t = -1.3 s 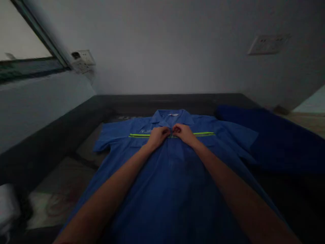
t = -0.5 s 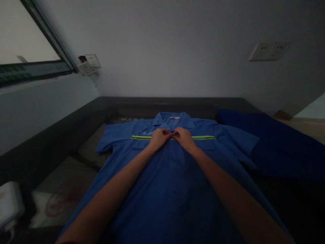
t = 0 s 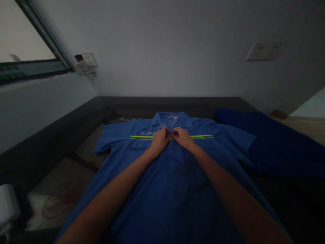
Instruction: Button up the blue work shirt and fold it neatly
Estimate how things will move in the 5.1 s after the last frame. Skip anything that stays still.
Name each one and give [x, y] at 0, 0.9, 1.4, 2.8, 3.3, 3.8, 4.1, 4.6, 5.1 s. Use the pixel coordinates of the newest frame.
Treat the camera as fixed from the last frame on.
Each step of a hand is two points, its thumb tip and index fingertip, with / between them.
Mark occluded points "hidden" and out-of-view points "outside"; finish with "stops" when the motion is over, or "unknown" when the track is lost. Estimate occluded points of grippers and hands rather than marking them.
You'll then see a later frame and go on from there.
blue work shirt with neon stripe: [171, 177] [171, 177] [171, 178] [171, 179] [171, 178] [170, 175] [170, 176] [166, 170] [167, 171]
left hand: [167, 137]/[169, 132] [169, 132]/[168, 136] [169, 135]/[168, 137] [169, 135]/[169, 137] [168, 135]/[167, 129] [169, 135]/[169, 129] [148, 126]/[150, 120] [139, 125]/[140, 119] [138, 124]/[138, 118]
right hand: [172, 136]/[172, 137] [172, 131]/[172, 132] [172, 133]/[172, 134] [171, 132]/[173, 133] [172, 132]/[175, 133] [173, 132]/[174, 133] [194, 123]/[194, 120] [189, 129]/[193, 123] [202, 132]/[202, 125]

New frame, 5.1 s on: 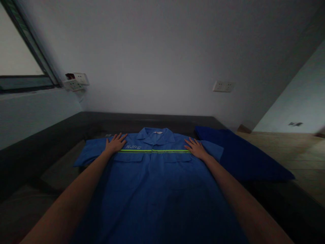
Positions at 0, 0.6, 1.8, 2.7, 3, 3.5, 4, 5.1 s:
blue work shirt with neon stripe: [154, 188] [152, 197] stops
left hand: [126, 140]/[127, 134] [144, 175]/[150, 163] [145, 171]/[153, 167] [153, 171]/[152, 170] [153, 171]/[153, 169] [152, 171]/[153, 169] [150, 170]/[152, 168] [149, 170]/[149, 160]
right hand: [185, 146]/[185, 140] [160, 186]/[157, 170] [153, 179]/[157, 168] [160, 173]/[158, 166] [160, 169]/[158, 163] [159, 169]/[155, 164] [158, 167]/[154, 165] [155, 169]/[153, 168]

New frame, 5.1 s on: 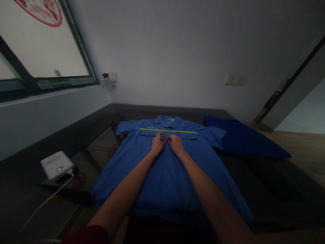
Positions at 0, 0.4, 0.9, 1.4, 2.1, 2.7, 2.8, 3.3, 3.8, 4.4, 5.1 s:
left hand: [164, 141]/[164, 135] [164, 141]/[166, 136] [166, 141]/[165, 142] [166, 142]/[165, 143] [167, 141]/[166, 142] [165, 140]/[165, 140] [165, 141]/[164, 135] [167, 146]/[170, 138] [168, 147]/[172, 140] [164, 144]/[168, 139] [164, 156]/[166, 157]
right hand: [168, 141]/[167, 140] [169, 140]/[166, 141] [169, 140]/[168, 141] [169, 140]/[169, 140] [169, 138]/[170, 139] [171, 139]/[169, 138] [170, 140]/[170, 137] [171, 142]/[171, 137] [171, 142]/[171, 137] [173, 146]/[170, 145] [170, 161]/[167, 159]

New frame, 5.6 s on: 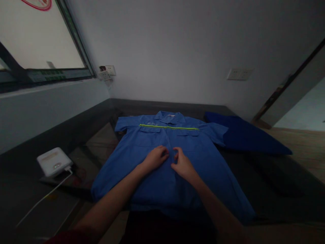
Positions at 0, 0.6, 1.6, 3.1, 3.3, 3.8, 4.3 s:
left hand: [168, 155]/[169, 155] [168, 157]/[168, 157] [169, 154]/[169, 155] [167, 155]/[166, 148] [167, 155]/[166, 148] [167, 157]/[169, 150] [167, 156]/[170, 151]
right hand: [174, 164]/[173, 150] [175, 156]/[173, 153] [173, 155]/[171, 151] stops

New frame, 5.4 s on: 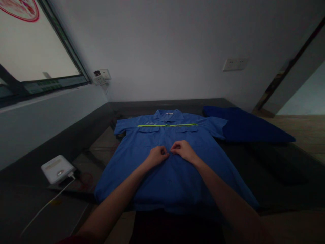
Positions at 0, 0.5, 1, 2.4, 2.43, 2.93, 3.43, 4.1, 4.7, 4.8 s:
left hand: [168, 155]/[165, 157] [168, 154]/[165, 156] [166, 153]/[166, 148] [163, 165]/[167, 163] [162, 167]/[167, 165] [144, 146]/[146, 142] [140, 120]/[141, 115] [144, 117]/[142, 116] [145, 113]/[144, 112] [146, 114]/[144, 111]
right hand: [171, 151]/[171, 151] [170, 151]/[170, 151] [174, 154]/[170, 148] [167, 183]/[164, 178] [166, 184]/[163, 181] [190, 158]/[186, 150] [194, 117]/[193, 115] [189, 114]/[189, 114] [189, 111]/[190, 110] [189, 111]/[189, 110]

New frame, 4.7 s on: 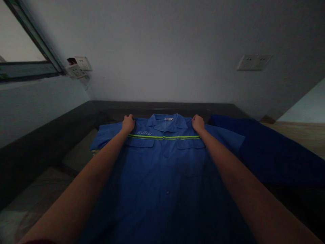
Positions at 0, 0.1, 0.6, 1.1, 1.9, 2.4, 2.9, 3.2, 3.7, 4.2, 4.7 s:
left hand: [135, 120]/[133, 118] [135, 121]/[134, 117] [147, 138]/[148, 132] [142, 242]/[149, 230] outside outside outside outside outside outside outside
right hand: [193, 120]/[193, 119] [192, 120]/[193, 119] [188, 134]/[185, 131] outside outside outside outside outside outside outside outside

